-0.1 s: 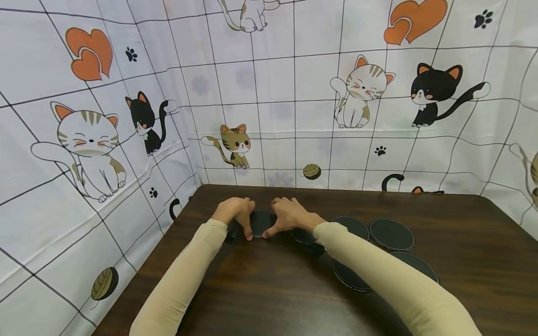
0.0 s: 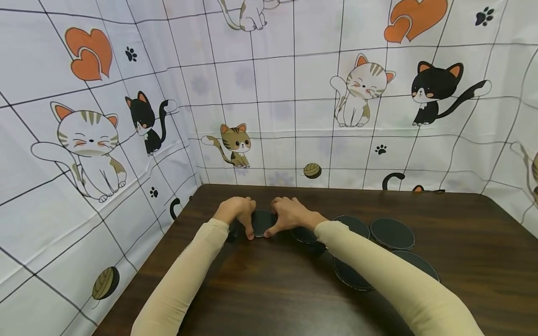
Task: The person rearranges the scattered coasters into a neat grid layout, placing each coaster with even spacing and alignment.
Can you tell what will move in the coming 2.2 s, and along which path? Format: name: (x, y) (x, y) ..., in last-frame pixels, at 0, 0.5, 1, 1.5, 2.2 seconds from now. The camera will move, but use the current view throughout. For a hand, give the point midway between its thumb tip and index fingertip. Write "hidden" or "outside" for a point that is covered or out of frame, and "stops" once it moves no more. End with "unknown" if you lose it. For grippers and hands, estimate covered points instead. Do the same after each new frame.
round black coaster: (263, 223) (265, 221) (278, 217) (300, 232) (315, 260)
left hand: (256, 224) (258, 222) (272, 220) (293, 234) (306, 263)
right hand: (270, 225) (272, 221) (289, 216) (312, 233) (326, 261)

